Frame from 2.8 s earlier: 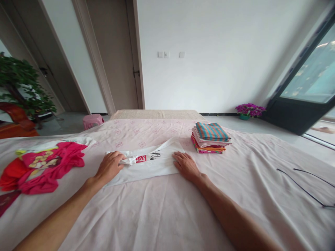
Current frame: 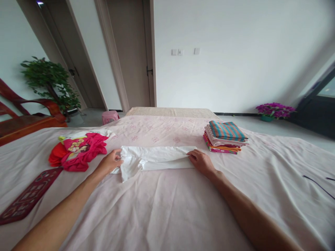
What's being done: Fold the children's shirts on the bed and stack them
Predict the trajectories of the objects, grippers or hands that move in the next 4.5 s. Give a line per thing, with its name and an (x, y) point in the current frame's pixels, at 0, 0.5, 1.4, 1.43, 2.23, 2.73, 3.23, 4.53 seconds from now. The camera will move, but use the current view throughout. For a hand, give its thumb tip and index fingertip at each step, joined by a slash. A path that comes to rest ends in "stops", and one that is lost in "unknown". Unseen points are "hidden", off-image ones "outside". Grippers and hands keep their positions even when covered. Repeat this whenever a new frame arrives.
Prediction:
right hand: (191, 156)/(187, 155) (191, 156)/(187, 155) (194, 159)/(188, 157) (194, 160)/(188, 158) (203, 160)/(195, 159) (192, 164)/(185, 162) (182, 151)/(177, 147) (187, 153)/(189, 146)

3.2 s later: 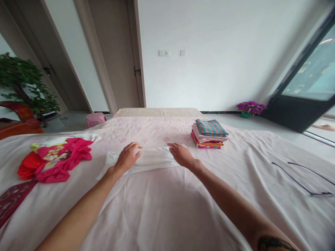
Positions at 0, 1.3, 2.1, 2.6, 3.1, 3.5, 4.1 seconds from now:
white children's T-shirt: (149, 159) (147, 160) (148, 160) (147, 160) (149, 160) (148, 160) (139, 163)
left hand: (140, 152)/(142, 149) (112, 158)/(113, 150) (133, 171)/(140, 162) (130, 171)/(137, 167) (136, 170)/(141, 164) (139, 173)/(145, 165) (137, 169)/(141, 163)
right hand: (171, 150)/(166, 146) (176, 151)/(178, 145) (154, 159)/(156, 149) (175, 155)/(176, 147) (183, 153)/(187, 147) (182, 156)/(184, 154) (149, 152)/(152, 141)

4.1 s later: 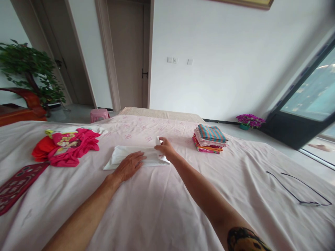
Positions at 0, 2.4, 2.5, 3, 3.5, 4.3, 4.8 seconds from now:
white children's T-shirt: (144, 157) (164, 157) (164, 157) (161, 156) (163, 156) (151, 152) (150, 152)
left hand: (143, 163)/(146, 158) (169, 163)/(166, 152) (167, 163)/(165, 152) (133, 150)/(136, 148) (164, 168)/(166, 158) (143, 142)/(153, 143) (145, 149)/(151, 147)
right hand: (155, 148)/(158, 139) (183, 153)/(184, 148) (183, 154)/(185, 148) (183, 153)/(184, 148) (181, 153)/(180, 150) (154, 139)/(155, 133) (157, 168)/(160, 146)

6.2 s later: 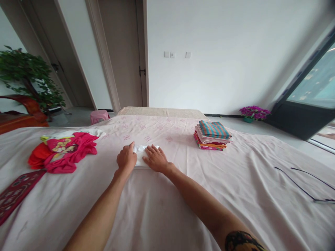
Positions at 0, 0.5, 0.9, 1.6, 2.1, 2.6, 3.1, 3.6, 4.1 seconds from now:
white children's T-shirt: (141, 155) (146, 157) (148, 157) (143, 162) (147, 159) (144, 158) stops
left hand: (134, 151)/(134, 142) (141, 154)/(140, 147) (141, 168)/(148, 162) (131, 163)/(130, 153) (141, 157)/(142, 153) (137, 171)/(141, 165) (134, 166)/(138, 164) (134, 169)/(137, 166) (131, 170)/(137, 167)
right hand: (144, 156)/(145, 149) (151, 154)/(151, 147) (161, 151)/(158, 146) (162, 158)/(155, 149) (166, 165)/(160, 159) (157, 163)/(153, 163) (156, 162)/(153, 161) (155, 162)/(152, 162) (158, 168)/(151, 165)

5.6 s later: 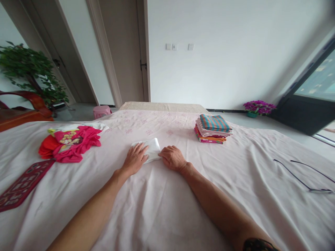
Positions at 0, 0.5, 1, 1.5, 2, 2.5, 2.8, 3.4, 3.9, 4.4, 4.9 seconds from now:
left hand: (147, 155)/(148, 147) (148, 162)/(145, 147) (135, 163)/(139, 157) (135, 163)/(135, 164) (135, 163)/(135, 164) (134, 163)/(135, 164) (133, 164)/(135, 165) (134, 146)/(137, 148) (144, 153)/(142, 144) (137, 157)/(137, 147) (147, 173)/(153, 160)
right hand: (163, 159)/(159, 157) (144, 150)/(144, 141) (150, 151)/(149, 142) (153, 152)/(147, 149) (148, 160)/(148, 163) (155, 160)/(151, 160) (156, 160)/(153, 161) (159, 142)/(152, 136) (148, 152)/(149, 142) (159, 149)/(161, 141) (157, 148)/(159, 142)

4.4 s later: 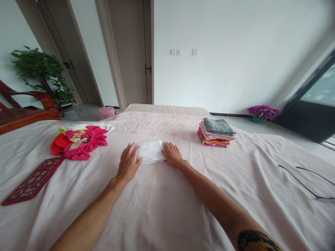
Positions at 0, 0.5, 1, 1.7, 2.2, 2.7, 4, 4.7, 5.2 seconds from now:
white children's T-shirt: (151, 152) (150, 151) (151, 150) (151, 148) (208, 115) (219, 121) hidden (219, 123) (219, 123)
left hand: (142, 158)/(142, 148) (152, 174)/(157, 161) (150, 173)/(156, 162) (150, 169)/(155, 159) (147, 167)/(151, 163) stops
right hand: (163, 150)/(165, 143) (161, 149)/(163, 144) (154, 150)/(158, 150) (156, 146)/(157, 145) (214, 111)/(214, 111) (224, 118)/(225, 119) unknown

